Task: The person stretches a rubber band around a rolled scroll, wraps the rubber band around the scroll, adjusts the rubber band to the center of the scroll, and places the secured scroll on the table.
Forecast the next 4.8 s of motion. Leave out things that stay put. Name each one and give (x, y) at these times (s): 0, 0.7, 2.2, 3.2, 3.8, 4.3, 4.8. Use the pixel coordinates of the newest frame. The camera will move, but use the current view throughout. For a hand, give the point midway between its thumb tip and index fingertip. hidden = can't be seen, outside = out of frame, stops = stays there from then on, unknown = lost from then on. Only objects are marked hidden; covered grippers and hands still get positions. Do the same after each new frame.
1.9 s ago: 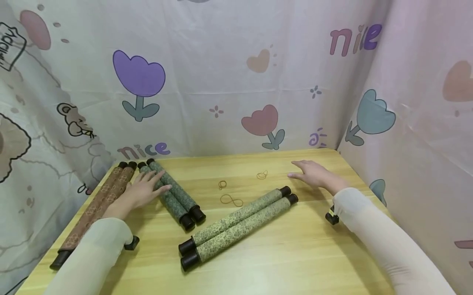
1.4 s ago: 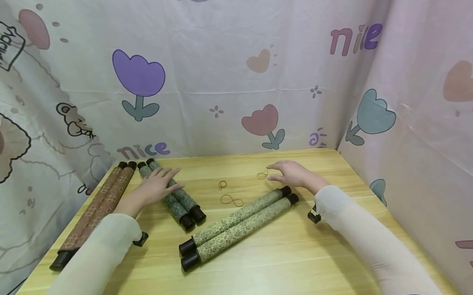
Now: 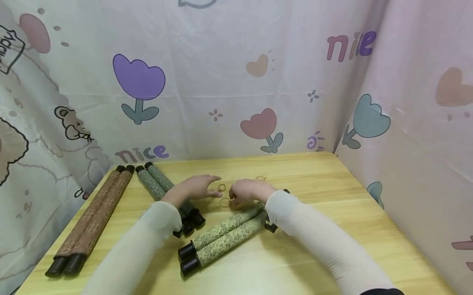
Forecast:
orange rubber band: (228, 203) (228, 202) (232, 188) (227, 192) (232, 188) (235, 185) (241, 193)
left hand: (216, 188) (221, 202) (229, 189) (223, 192) (220, 196) (218, 198) (222, 193)
right hand: (229, 206) (229, 207) (228, 185) (224, 192) (233, 187) (242, 178) (235, 187)

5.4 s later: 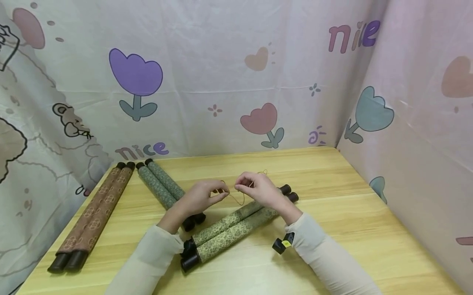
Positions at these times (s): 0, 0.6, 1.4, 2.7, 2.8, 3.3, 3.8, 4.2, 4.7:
orange rubber band: (237, 196) (236, 185) (245, 184) (283, 179) (286, 181) (294, 179) stops
left hand: (223, 196) (217, 191) (227, 194) (259, 203) (259, 204) (266, 210) (264, 212) (259, 211) (257, 210)
right hand: (230, 189) (242, 184) (249, 178) (283, 174) (284, 173) (289, 171) (294, 170) stops

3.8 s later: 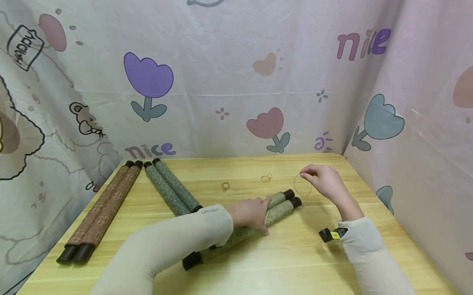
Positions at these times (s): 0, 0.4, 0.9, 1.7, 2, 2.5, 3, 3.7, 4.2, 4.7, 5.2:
light green patterned scroll: (245, 229) (243, 227) (240, 221) (225, 208) (222, 202) (217, 196) (212, 200) (214, 207) (214, 215) (210, 213) (204, 205)
orange rubber band: (303, 184) (303, 184) (301, 184) (297, 184) (292, 183) (278, 182) (272, 184) (269, 189) (274, 195) (272, 197) (265, 186)
left hand: (266, 216) (261, 215) (259, 214) (241, 202) (235, 196) (229, 191) (230, 196) (231, 206) (234, 217) (231, 215) (223, 204)
right hand: (298, 175) (299, 177) (299, 176) (297, 178) (290, 178) (277, 176) (267, 174) (259, 176) (262, 165) (260, 162) (258, 162)

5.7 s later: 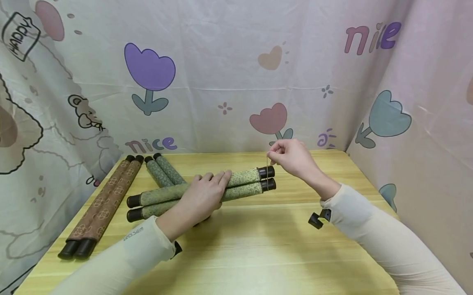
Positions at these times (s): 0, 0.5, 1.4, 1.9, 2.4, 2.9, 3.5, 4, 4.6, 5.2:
light green patterned scroll: (204, 192) (202, 186) (206, 181) (206, 179) (205, 175) (205, 175) (207, 177) (209, 178) (207, 186) (206, 193)
orange rubber band: (268, 173) (267, 172) (269, 162) (268, 157) (266, 153) (266, 152) (267, 152) (261, 153) (257, 158) (259, 168)
left hand: (223, 185) (219, 177) (218, 176) (217, 173) (217, 169) (219, 169) (219, 170) (220, 170) (219, 178) (221, 186)
right hand: (264, 156) (267, 158) (272, 157) (275, 159) (275, 158) (273, 159) (271, 161) (261, 168) (272, 164) (273, 164)

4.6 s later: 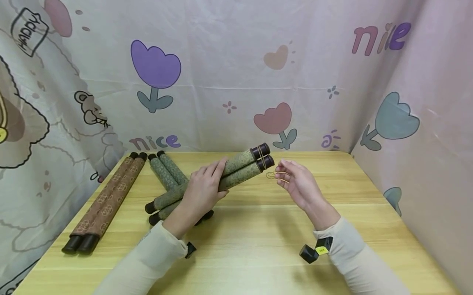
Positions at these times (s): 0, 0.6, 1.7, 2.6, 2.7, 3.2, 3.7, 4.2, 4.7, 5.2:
light green patterned scroll: (211, 184) (210, 192) (216, 202) (218, 207) (218, 207) (217, 204) (213, 200) (214, 193) (210, 193) (203, 192)
orange rubber band: (262, 158) (263, 168) (268, 179) hidden hidden hidden (257, 167) (258, 164) (256, 165) (254, 171)
left hand: (223, 177) (225, 185) (233, 196) (233, 194) (232, 193) (231, 190) (230, 190) (226, 182) (226, 182) (223, 183)
right hand: (277, 164) (278, 165) (268, 179) (263, 175) (263, 175) (254, 174) (255, 179) (256, 180) (249, 183) (257, 181)

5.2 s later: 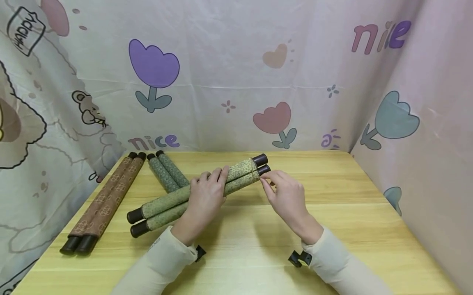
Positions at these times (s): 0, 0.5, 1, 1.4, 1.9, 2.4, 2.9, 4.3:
light green patterned scroll: (202, 193) (202, 196) (208, 202) (213, 204) (213, 206) (216, 202) (230, 195) (245, 195)
orange rubber band: (253, 171) (253, 178) (258, 186) (263, 190) (263, 197) hidden hidden (295, 200)
left hand: (222, 183) (221, 184) (227, 195) (230, 199) (231, 204) (237, 205) (243, 198) (211, 194)
right hand: (256, 181) (262, 179) (260, 188) (264, 189) (259, 198) (257, 207) (270, 200) (284, 200)

